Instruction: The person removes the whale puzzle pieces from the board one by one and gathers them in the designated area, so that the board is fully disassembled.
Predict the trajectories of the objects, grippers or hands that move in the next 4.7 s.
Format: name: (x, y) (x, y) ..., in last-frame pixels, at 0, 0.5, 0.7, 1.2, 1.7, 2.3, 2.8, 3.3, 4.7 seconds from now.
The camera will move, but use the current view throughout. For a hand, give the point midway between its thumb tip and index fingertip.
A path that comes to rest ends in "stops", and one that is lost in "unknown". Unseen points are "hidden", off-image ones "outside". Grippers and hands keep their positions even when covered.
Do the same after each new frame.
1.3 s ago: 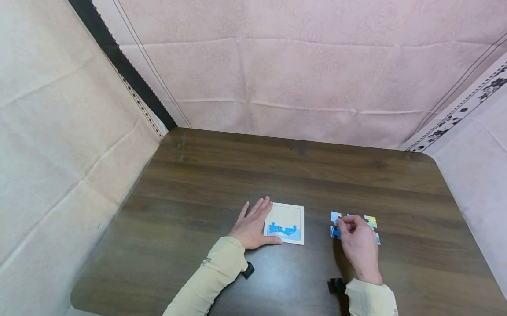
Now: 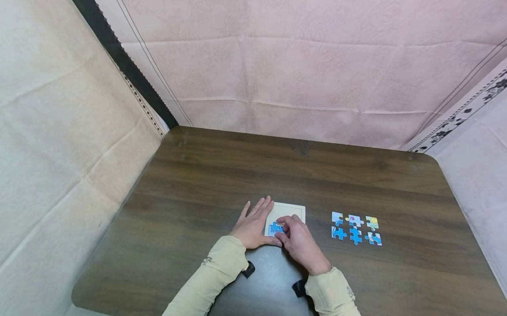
blue and white corner puzzle piece: (274, 231) (275, 231) (274, 230) (274, 230) (274, 230) (273, 232) (274, 231) (279, 228) (339, 248)
right hand: (274, 229) (275, 231) (275, 232) (275, 231) (274, 231) (274, 231) (276, 230) (281, 228) (340, 247)

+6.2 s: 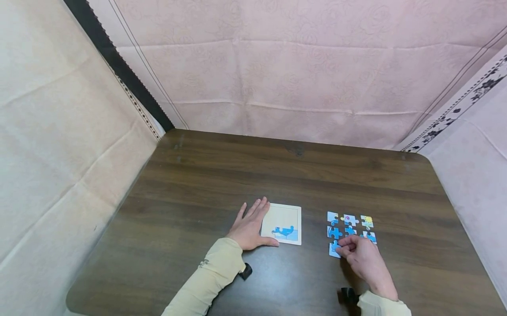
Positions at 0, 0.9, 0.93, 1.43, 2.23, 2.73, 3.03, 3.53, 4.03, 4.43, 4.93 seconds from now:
right hand: (337, 250) (337, 250) (337, 250) (337, 250) (338, 251) (338, 250) (337, 248) (331, 240) (306, 240) (294, 239) (287, 235)

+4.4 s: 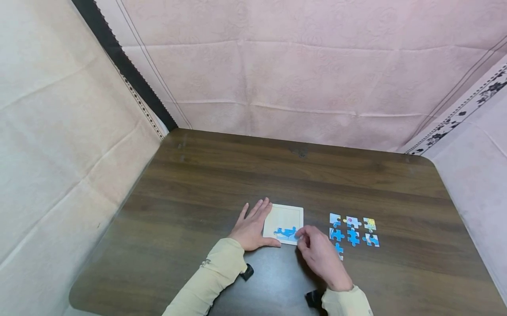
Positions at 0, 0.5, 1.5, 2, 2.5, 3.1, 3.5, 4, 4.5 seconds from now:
right hand: (296, 239) (289, 236) (281, 236) stops

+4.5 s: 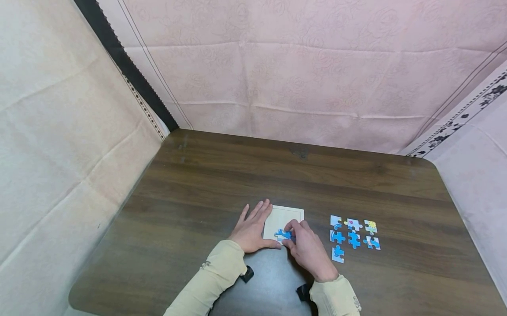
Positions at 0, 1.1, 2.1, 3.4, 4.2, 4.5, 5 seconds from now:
blue whale-belly edge puzzle piece: (284, 235) (283, 235) (281, 234) (303, 236) (347, 247) (356, 255) (358, 258)
right hand: (282, 237) (282, 237) (279, 235) (307, 234) (348, 244) (359, 252) (362, 254)

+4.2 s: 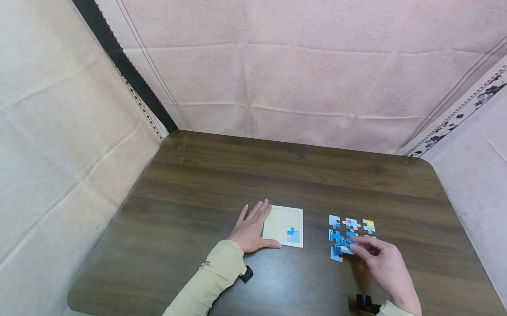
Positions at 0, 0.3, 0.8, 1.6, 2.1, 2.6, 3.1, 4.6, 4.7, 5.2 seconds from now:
blue whale-belly edge puzzle piece: (345, 246) (354, 253) stops
right hand: (347, 243) (358, 251) (360, 253) (360, 255) (360, 255) (360, 255) (360, 255) (355, 242) (350, 239) (320, 233)

